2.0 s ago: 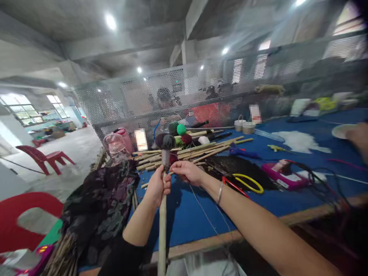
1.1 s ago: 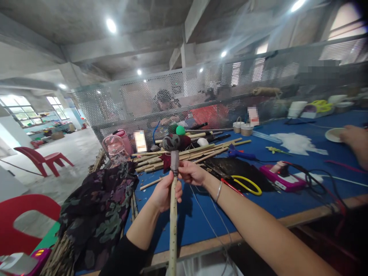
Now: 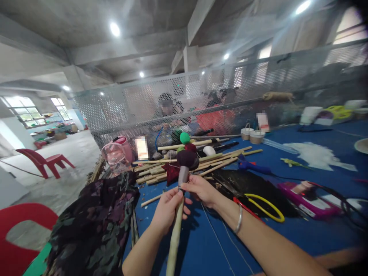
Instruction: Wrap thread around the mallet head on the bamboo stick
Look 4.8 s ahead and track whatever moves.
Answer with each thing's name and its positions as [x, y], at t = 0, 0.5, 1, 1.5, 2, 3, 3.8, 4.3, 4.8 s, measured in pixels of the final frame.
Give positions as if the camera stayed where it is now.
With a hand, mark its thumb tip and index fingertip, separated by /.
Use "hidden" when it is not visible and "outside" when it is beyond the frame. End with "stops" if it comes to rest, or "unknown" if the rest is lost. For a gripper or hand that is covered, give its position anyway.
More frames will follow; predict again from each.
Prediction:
bamboo stick with yarn mallet head: [179, 213] [169, 222] [167, 219] [167, 224] [166, 221] [177, 216] [171, 217] [173, 232] [169, 244]
gray thread: [212, 227] [213, 232] [211, 233] [211, 235] [210, 233] [213, 233] [210, 228] [212, 242] [214, 248]
left hand: [185, 191]/[186, 193] [178, 190]/[171, 185] [176, 190]/[170, 185] [180, 193]/[174, 187] [176, 190]/[169, 185] [178, 191]/[185, 195] [178, 188]/[173, 188] [179, 192]/[186, 199] [180, 194]/[180, 195]

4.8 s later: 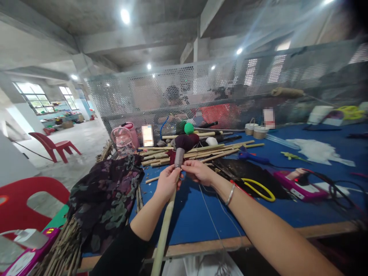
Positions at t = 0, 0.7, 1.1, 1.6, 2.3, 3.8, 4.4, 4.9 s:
left hand: [182, 168]/[182, 170] [179, 166]/[180, 166] [180, 165]/[182, 169] [183, 169]/[178, 167] [180, 167]/[175, 165] [177, 163]/[177, 166] [182, 166]/[186, 169] [181, 171]/[176, 163]
right hand: [181, 166]/[185, 170] [181, 165]/[182, 168] [184, 165]/[180, 163] [181, 162]/[185, 167] [188, 158]/[185, 161] [181, 164]/[182, 167] [186, 163]/[185, 163] [183, 162]/[191, 169]

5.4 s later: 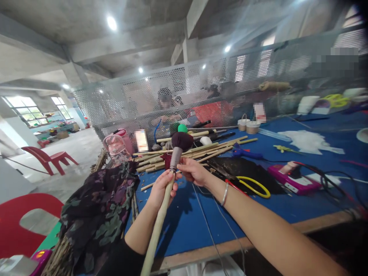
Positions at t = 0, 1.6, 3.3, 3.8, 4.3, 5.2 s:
bamboo stick with yarn mallet head: [164, 203] [155, 208] [157, 207] [156, 202] stops
gray thread: [203, 213] [202, 207] [190, 204] [203, 201] [210, 199] hidden
left hand: [175, 173]/[176, 170] [148, 166]/[152, 172] [153, 167]/[157, 171] [154, 167]/[157, 172] [155, 166]/[159, 171] [159, 165]/[162, 172]
right hand: [177, 166]/[180, 167] [197, 176]/[205, 183] [194, 98]/[191, 111] unknown

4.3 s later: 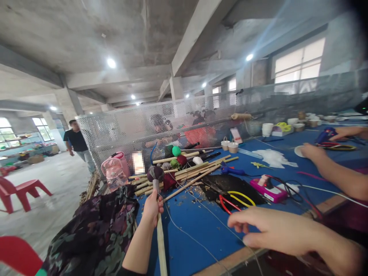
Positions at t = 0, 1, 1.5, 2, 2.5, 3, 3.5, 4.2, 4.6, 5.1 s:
bamboo stick with yarn mallet head: [159, 222] [159, 224] [160, 229] [169, 220] [170, 226] [178, 230] [177, 227] [176, 226] [178, 223] [176, 227]
gray thread: [210, 212] hidden hidden [187, 226] [189, 223] [193, 236] [192, 228] [196, 228] [195, 223] [199, 221]
left hand: [157, 187]/[161, 191] [161, 186]/[164, 193] [162, 187]/[164, 194] [177, 180]/[177, 185] [165, 181]/[174, 190] [166, 181]/[182, 193] [183, 192]/[177, 192] [178, 189]/[175, 191] [183, 192]/[178, 192] [181, 194]/[174, 193]

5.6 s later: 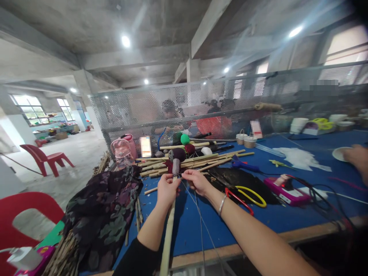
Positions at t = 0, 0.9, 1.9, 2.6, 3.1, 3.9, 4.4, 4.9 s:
bamboo stick with yarn mallet head: [171, 212] [174, 216] [172, 218] [172, 216] [173, 219] [177, 216] [158, 221] [153, 214]
gray thread: [199, 211] [201, 215] [201, 217] [203, 215] [202, 216] [204, 216] [184, 199] [199, 223]
left hand: [182, 178]/[174, 177] [186, 180]/[179, 179] [187, 183]/[180, 179] [184, 179]/[181, 177] [187, 185]/[181, 180] [185, 179]/[188, 183] [170, 170]/[168, 178] [160, 168]/[160, 176]
right hand: [181, 175]/[186, 178] [182, 177]/[182, 178] [181, 177]/[182, 178] [182, 175]/[185, 176] [182, 178]/[183, 178] [186, 175]/[187, 177] [188, 209]/[188, 215] [267, 268]/[261, 265]

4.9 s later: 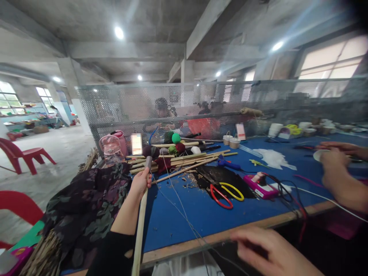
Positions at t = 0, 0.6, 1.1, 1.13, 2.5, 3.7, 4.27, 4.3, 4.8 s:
bamboo stick with yarn mallet head: [142, 210] [144, 204] [143, 204] [142, 205] [159, 206] [161, 210] stops
gray thread: [185, 216] [181, 198] [186, 190] [185, 189] [190, 205] stops
left hand: [151, 165]/[150, 173] [148, 166]/[149, 174] [148, 164]/[148, 174] [148, 164]/[149, 173] [164, 167]/[167, 171] [165, 169]/[172, 178] [175, 178]/[168, 174] stops
right hand: [240, 251]/[235, 249] [163, 162]/[167, 163] [159, 110]/[161, 118] [160, 107]/[162, 115] [169, 172]/[172, 176] [171, 173]/[168, 170] [171, 174]/[172, 173] stops

